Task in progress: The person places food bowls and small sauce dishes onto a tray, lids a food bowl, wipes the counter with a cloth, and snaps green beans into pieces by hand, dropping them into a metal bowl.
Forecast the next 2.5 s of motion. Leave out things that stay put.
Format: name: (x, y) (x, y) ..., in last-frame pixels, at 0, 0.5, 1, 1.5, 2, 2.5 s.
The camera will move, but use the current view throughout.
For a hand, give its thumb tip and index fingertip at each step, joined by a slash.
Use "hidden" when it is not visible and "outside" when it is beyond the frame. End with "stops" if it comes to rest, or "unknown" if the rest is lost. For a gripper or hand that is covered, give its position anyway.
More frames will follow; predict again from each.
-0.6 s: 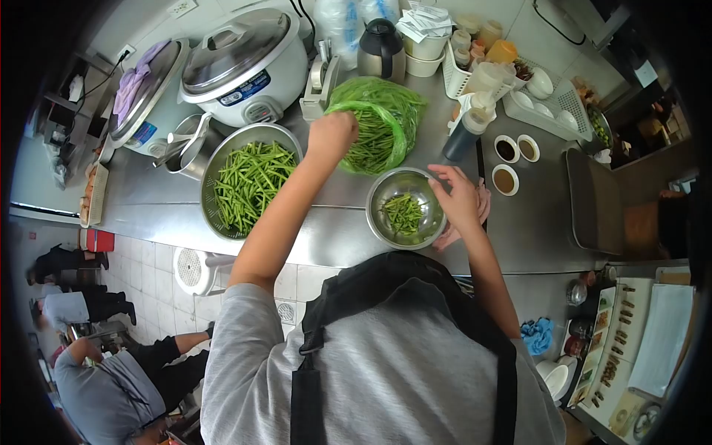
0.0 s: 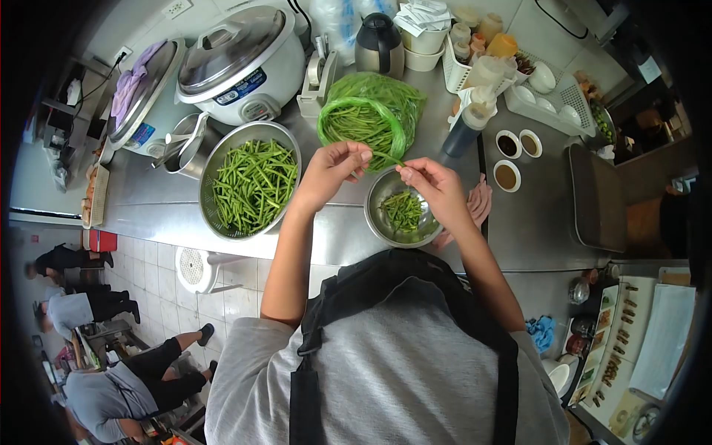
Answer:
single green bean: (384, 158) (394, 188) (404, 208) (393, 205) (396, 196) (399, 192)
left hand: (366, 153)/(369, 153) (389, 196)/(394, 184) (394, 213)/(396, 208) (391, 196)/(393, 190) (383, 203)/(383, 197) (391, 203)/(392, 189)
right hand: (406, 173)/(401, 166) (402, 192)/(408, 193) (412, 206)/(408, 218) (398, 217)/(387, 220) (413, 199)/(411, 201) (415, 197)/(419, 193)

